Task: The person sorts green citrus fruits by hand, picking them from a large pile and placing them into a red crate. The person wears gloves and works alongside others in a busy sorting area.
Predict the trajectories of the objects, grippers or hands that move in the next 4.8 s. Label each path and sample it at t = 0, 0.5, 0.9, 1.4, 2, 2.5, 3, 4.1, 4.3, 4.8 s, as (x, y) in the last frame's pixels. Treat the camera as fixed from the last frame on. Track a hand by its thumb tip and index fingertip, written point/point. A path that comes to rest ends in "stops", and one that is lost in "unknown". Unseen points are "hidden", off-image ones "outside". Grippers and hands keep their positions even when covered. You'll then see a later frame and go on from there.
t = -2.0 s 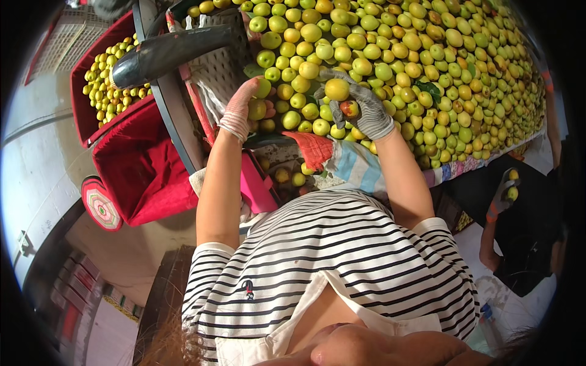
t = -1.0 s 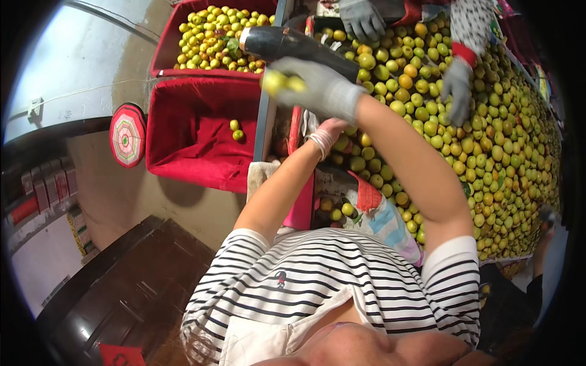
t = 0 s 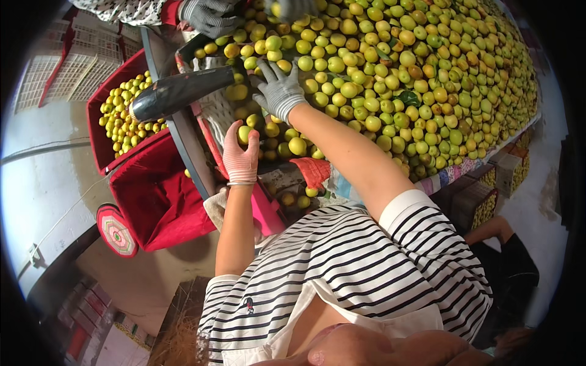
handful of green citrus fruits: (245, 135) (244, 130) (242, 130) (250, 134) (243, 130) (251, 126) (240, 111) (258, 107) stops
left hand: (256, 132)/(241, 122) (255, 128)/(238, 117) (253, 127)/(237, 116) (260, 133)/(244, 121) (253, 127)/(238, 118) (245, 114)/(251, 110) (226, 101)/(247, 94) (247, 93)/(265, 99) (246, 94)/(265, 98) (248, 91)/(266, 94)
right hand: (258, 96)/(261, 77) (341, 152)/(328, 129) (287, 143)/(274, 114) (316, 53)/(318, 44) (268, 127)/(262, 121) (384, 53)/(378, 49) (286, 49)/(286, 39) (337, 73)/(339, 73) (356, 89)/(353, 79) (350, 82)/(359, 75)

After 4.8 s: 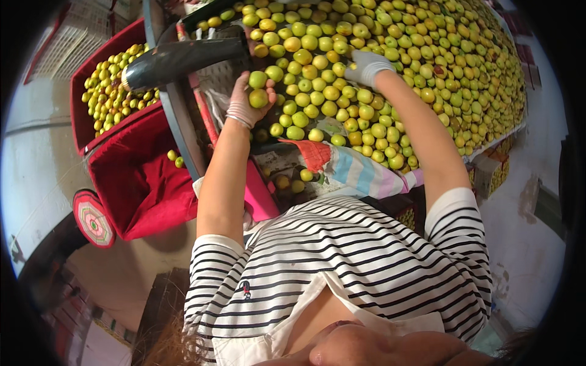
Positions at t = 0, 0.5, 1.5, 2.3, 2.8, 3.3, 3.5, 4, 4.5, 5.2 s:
handful of green citrus fruits: (258, 86) (252, 90) (238, 99) (248, 96) (251, 100) (253, 100) (255, 102) (246, 103) stops
left hand: (246, 72)/(264, 76) (249, 84)/(261, 78) (221, 89)/(244, 80) (228, 83)/(254, 79) (227, 83)/(254, 88) (230, 82)/(254, 88) (232, 83)/(256, 87) (226, 81)/(252, 71) (222, 86)/(243, 90) (221, 88)/(242, 90)
right hand: (351, 72)/(359, 67) (123, 91)/(122, 107) (277, 100)/(273, 73) (259, 99)/(256, 78) (354, 56)/(356, 47) (352, 73)/(359, 72) (335, 69)/(340, 74) (226, 98)/(213, 67) (342, 147)/(344, 113) (318, 38)/(310, 27)

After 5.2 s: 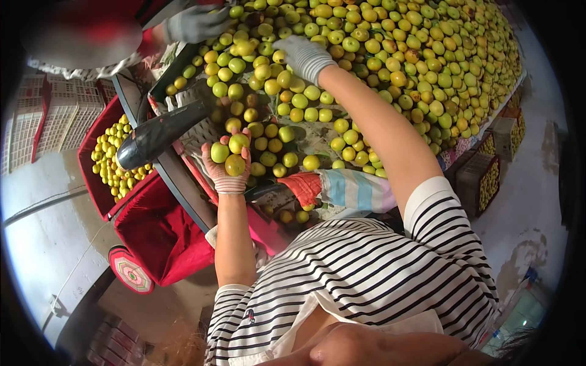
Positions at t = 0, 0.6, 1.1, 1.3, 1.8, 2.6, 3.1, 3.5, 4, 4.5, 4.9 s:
handful of green citrus fruits: (230, 153) (233, 153) (235, 151) (237, 152) (238, 152) (171, 236) hidden hidden hidden hidden hidden
left hand: (204, 147)/(222, 143) (209, 142)/(228, 141) (210, 142)/(229, 141) (211, 142)/(232, 140) (210, 140)/(233, 137) (155, 244)/(156, 217) (197, 203)/(204, 197) (213, 178)/(212, 169) (221, 170)/(215, 160) (244, 149)/(229, 136) (213, 148)/(214, 141)
right hand: (280, 64)/(270, 54) (299, 88)/(304, 89) (336, 56)/(337, 48) (320, 76)/(319, 71) (249, 103)/(243, 94) (327, 101)/(314, 93) (310, 128)/(301, 124) (240, 164)/(226, 165) (134, 196)/(126, 178) (341, 159)/(325, 143) (262, 149)/(247, 123)

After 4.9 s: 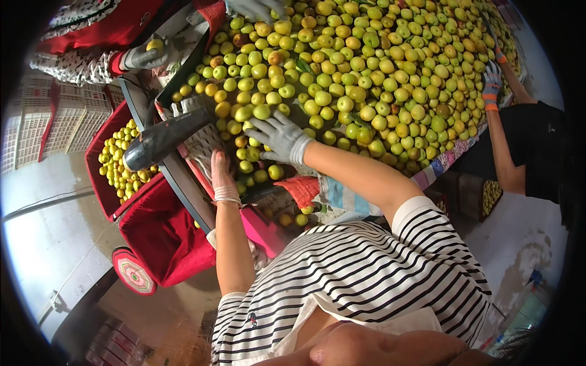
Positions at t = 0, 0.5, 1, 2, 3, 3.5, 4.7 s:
handful of green citrus fruits: hidden hidden hidden hidden (236, 160) (240, 162) (254, 157)
left hand: (216, 153)/(218, 146) (224, 163)/(226, 148) (216, 149)/(230, 142) (231, 147)/(233, 137) (229, 147)/(238, 148) (232, 144)/(242, 151) (245, 140)/(252, 142)
right hand: (264, 155)/(249, 129) (276, 72)/(275, 49) (241, 158)/(231, 141) (278, 134)/(268, 127) (334, 82)/(325, 72) (339, 70)/(336, 65) (166, 165)/(158, 139)

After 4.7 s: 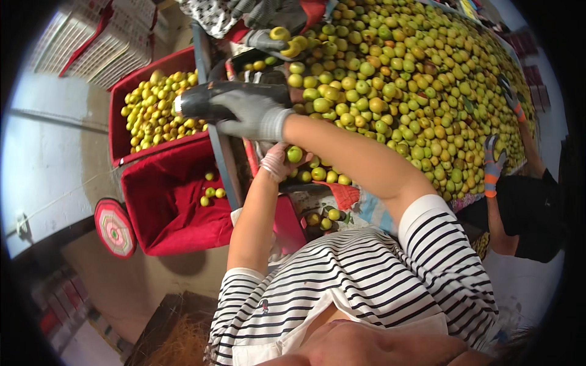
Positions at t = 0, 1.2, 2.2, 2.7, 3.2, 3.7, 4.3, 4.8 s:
handful of green citrus fruits: (295, 154) (276, 150) (295, 133) (274, 149) (286, 152) (289, 151) (290, 153) (293, 148)
left hand: (293, 136)/(297, 140) (273, 131)/(279, 128) (299, 135)/(292, 124) (266, 133)/(275, 136) (281, 137)/(292, 135) (287, 138)/(294, 134) (286, 141)/(294, 136) (290, 134)/(299, 134)
right hand: (222, 126)/(218, 98) (361, 136)/(362, 113) (319, 149)/(319, 124) (333, 101)/(333, 86) (353, 73)/(349, 69) (348, 59)/(350, 51) (316, 49)/(315, 43) (347, 77)/(352, 72)

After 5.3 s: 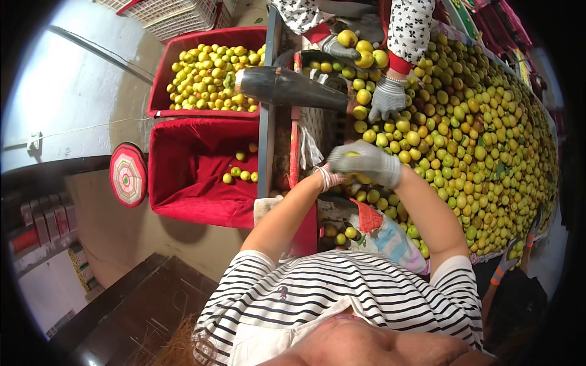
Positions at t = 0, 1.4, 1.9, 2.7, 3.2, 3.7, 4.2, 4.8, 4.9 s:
handful of green citrus fruits: hidden hidden hidden (340, 171) (332, 162) stops
left hand: (355, 168)/(360, 160) (341, 160)/(335, 144) (335, 139)/(330, 126) (343, 152)/(351, 155) (332, 138)/(345, 148) (321, 131)/(341, 150) (329, 135)/(339, 153) stops
right hand: (337, 162)/(339, 167) (387, 209)/(402, 182) (367, 135)/(369, 121) (374, 171)/(382, 148) (392, 162)/(394, 153) (400, 165)/(399, 158) (418, 173)/(427, 167) (441, 181)/(445, 166) (437, 179)/(444, 164)

